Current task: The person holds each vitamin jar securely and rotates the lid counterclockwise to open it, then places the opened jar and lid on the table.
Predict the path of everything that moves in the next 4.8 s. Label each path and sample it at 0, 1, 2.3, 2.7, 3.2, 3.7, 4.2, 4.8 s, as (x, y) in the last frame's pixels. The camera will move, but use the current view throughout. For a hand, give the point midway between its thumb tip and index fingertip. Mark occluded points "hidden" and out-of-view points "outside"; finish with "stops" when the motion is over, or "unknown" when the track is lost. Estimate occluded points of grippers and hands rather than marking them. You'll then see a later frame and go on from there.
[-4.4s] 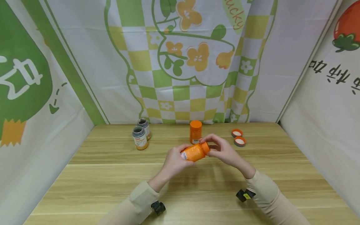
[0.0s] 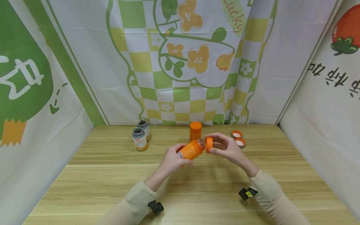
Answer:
orange vitamin jar: (191, 151) (181, 145) (164, 144) (159, 144) (155, 144) (151, 146) (146, 148) (140, 149)
orange jar lid: (209, 145) (213, 144) (221, 146) (225, 147) (228, 149) (233, 150) (238, 151) (242, 152)
left hand: (187, 153) (177, 147) (162, 145) (157, 145) (153, 145) (149, 145) (145, 147) (139, 149)
right hand: (202, 143) (207, 142) (215, 143) (217, 145) (219, 146) (223, 149) (229, 149) (232, 149)

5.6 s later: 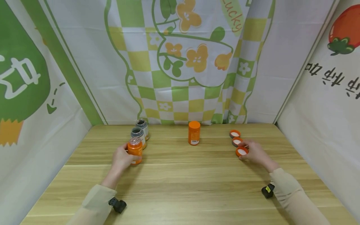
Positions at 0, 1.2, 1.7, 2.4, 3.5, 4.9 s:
left hand: (133, 150) (132, 150) (132, 150) (132, 150) (127, 155) (152, 152)
right hand: (232, 150) (233, 150) (235, 150) (235, 150) (243, 154) (227, 155)

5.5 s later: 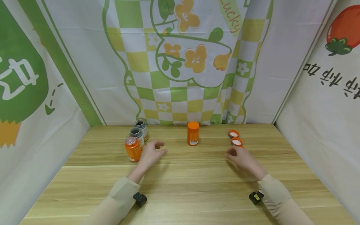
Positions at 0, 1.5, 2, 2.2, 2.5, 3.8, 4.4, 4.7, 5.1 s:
orange vitamin jar with lid: (193, 134) (193, 134) (193, 134) (193, 133) (193, 133) (189, 136) (189, 137) (189, 139) (188, 141)
left hand: (161, 146) (180, 135) (185, 134) (186, 134) (188, 134) (185, 137) (183, 139) (182, 141) (181, 143)
right hand: (221, 152) (214, 149) (215, 149) (214, 148) (214, 149) (212, 147) (209, 146) (207, 145) (205, 145)

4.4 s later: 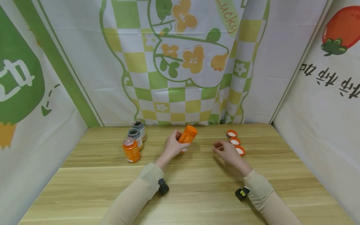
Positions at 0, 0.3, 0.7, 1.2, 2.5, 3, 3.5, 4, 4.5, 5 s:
orange vitamin jar with lid: (187, 137) (187, 139) (186, 141) (185, 145) (189, 155) (191, 155) stops
left hand: (182, 139) (181, 141) (180, 143) (179, 147) (183, 157) (184, 158) (186, 158) stops
right hand: (207, 146) (205, 145) (203, 145) (199, 144) (190, 145) stops

